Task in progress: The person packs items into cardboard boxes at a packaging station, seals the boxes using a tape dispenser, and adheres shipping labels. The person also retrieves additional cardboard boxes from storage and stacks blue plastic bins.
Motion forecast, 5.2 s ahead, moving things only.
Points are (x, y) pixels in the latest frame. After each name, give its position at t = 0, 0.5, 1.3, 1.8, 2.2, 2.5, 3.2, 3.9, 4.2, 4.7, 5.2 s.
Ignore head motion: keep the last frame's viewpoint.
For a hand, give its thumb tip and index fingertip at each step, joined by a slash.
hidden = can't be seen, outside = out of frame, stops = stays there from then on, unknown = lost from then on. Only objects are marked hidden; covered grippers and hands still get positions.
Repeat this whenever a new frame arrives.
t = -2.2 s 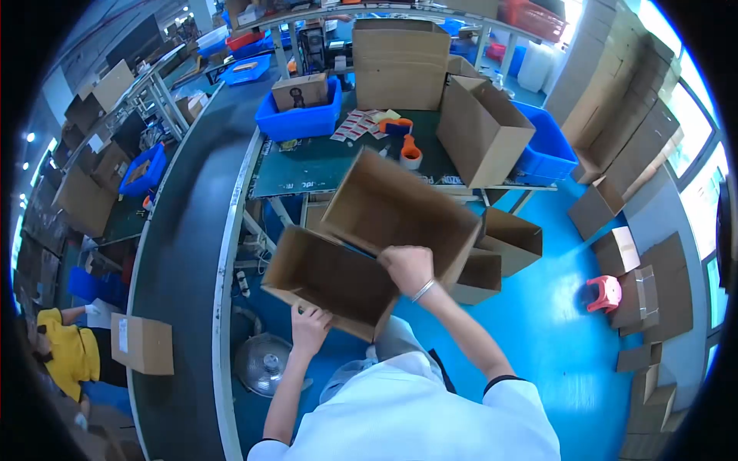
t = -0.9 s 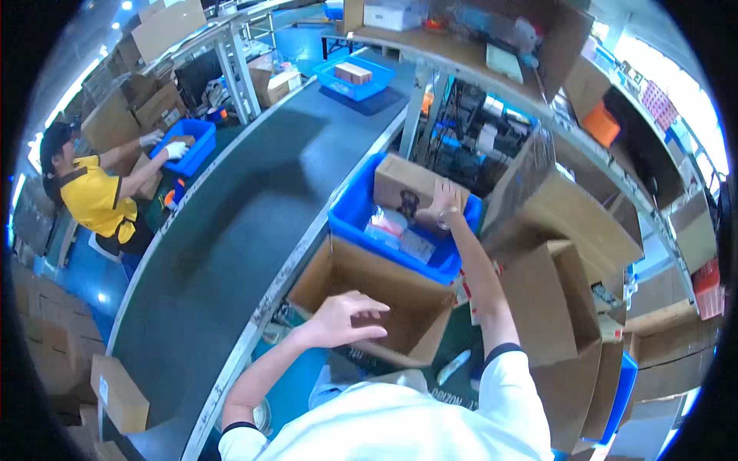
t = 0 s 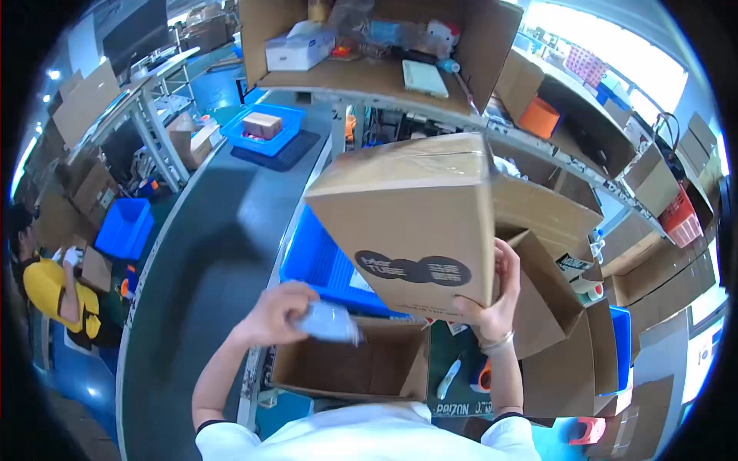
cardboard shipping box: (352, 360) (352, 360) (367, 366) (370, 374) (370, 363) (368, 362) (371, 361) (356, 362) (356, 362) (360, 368) (372, 365)
printed brown product box: (409, 228) (353, 370) hidden hidden hidden hidden hidden hidden hidden hidden hidden
small plastic packet: (327, 323) (364, 395) hidden hidden hidden hidden hidden hidden hidden hidden hidden
orange and blue tape dispenser: (483, 376) (483, 376) (483, 376) (483, 376) (483, 376) (483, 376) (477, 382) (381, 362) (367, 360) (362, 361) (439, 378)
left hand: (314, 326)/(300, 316) (352, 406)/(334, 401) (369, 417)/(343, 363) (369, 368)/(364, 345) (375, 348)/(366, 328) (375, 341)/(364, 329) (371, 339)/(365, 326) (337, 360)/(345, 355) (260, 344)/(261, 341) (318, 323)/(311, 309) (334, 330)/(318, 313)
right hand: (450, 300)/(490, 240) (391, 381)/(389, 345) (367, 353)/(369, 346) (404, 339)/(413, 334) (450, 361)/(474, 359) (452, 371)/(468, 366) (496, 374)/(485, 377) (390, 365)/(392, 360) (373, 365)/(380, 359) (372, 363)/(384, 360) (430, 379)/(445, 372)

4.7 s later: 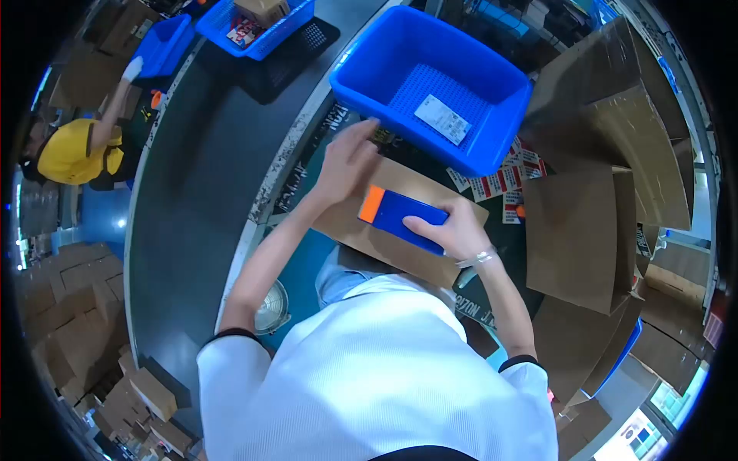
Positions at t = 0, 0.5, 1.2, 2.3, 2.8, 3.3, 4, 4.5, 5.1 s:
cardboard shipping box: (394, 221) (409, 222) (387, 225) (377, 196) stops
orange and blue tape dispenser: (404, 218) (472, 269) (496, 289) stops
white shipping label: (442, 119) (442, 119) (442, 119) (436, 116) (352, 67) (303, 206) (315, 237) (367, 216) (362, 203)
white label backing paper: hidden hidden hidden hidden hidden hidden (326, 230) (288, 217) (321, 217)
left hand: (361, 146)/(357, 126) (379, 160)/(365, 132) (313, 190)/(325, 179) (248, 90)/(263, 89) (350, 79)/(353, 62) (358, 117)/(368, 123) (323, 244)/(317, 246) (289, 198)/(288, 203) (305, 197)/(309, 202)
right hand: (415, 225)/(429, 224) (465, 267)/(482, 265) (493, 245)/(465, 229) (448, 132)/(455, 109) (365, 118)/(385, 95) (366, 131)/(367, 116) (415, 194)/(417, 188) (371, 216)/(391, 181) (380, 229)/(393, 195)

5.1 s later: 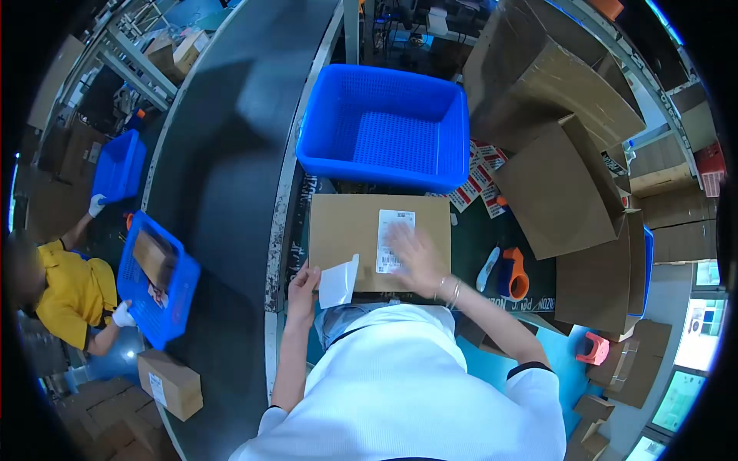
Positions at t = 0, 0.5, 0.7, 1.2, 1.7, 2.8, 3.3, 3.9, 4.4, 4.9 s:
cardboard shipping box: (379, 242) (339, 236) (169, 320) stops
open empty cardboard box: (558, 187) (558, 187) (558, 187) (558, 187) (560, 190) (693, 311) (659, 267) (651, 273) stops
white shipping label: (395, 241) (356, 234) (155, 333) stops
white label backing paper: (338, 282) (296, 279) (182, 258) (527, 110) hidden hidden hidden hidden hidden hidden
stack of blue plastic bins: (384, 127) (384, 127) (384, 127) (384, 127) (384, 127) (387, 127) (381, 127) (370, 168) (377, 368) (496, 408)
left hand: (317, 270)/(322, 272) (262, 265)/(265, 269) (192, 273)/(181, 261) (408, 269)/(404, 237) (351, 204)/(354, 198) (382, 162)/(381, 168) (385, 160)/(378, 160) (362, 226)/(369, 209) (353, 417)/(349, 402) (478, 449)/(473, 442)
right hand: (395, 270)/(394, 236) (409, 195)/(413, 193) (332, 197)/(307, 204) (530, 86)/(515, 107) (587, 109)/(585, 103) (687, 305)/(695, 302) (662, 274)/(668, 278) (582, 358)/(587, 351) (448, 423)/(435, 396) (513, 444)/(509, 440)

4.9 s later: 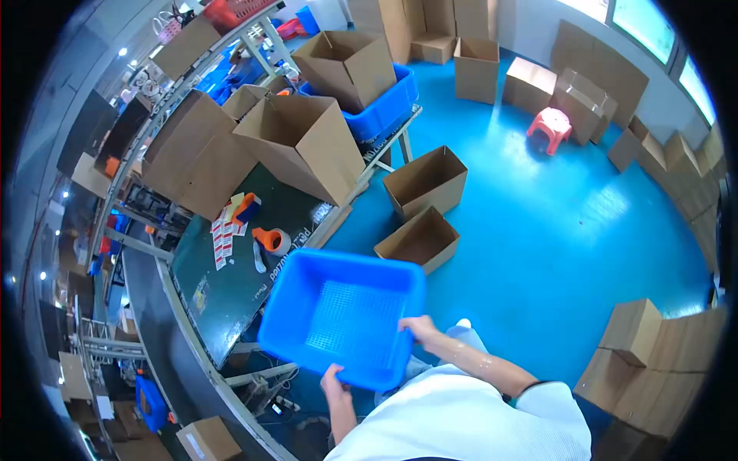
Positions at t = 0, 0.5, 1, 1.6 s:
open empty cardboard box: (345, 69) (345, 69) (349, 54) (173, 143)
stack of blue plastic bins: (343, 317) (545, 148) outside (375, 28)
left hand: (338, 366)/(336, 363) (508, 220)/(491, 209) (364, 46)/(357, 39) (251, 133)/(245, 129)
right hand: (397, 327)/(397, 327) (587, 242)/(580, 233) (569, 73)/(557, 67) (399, 39)/(401, 49)

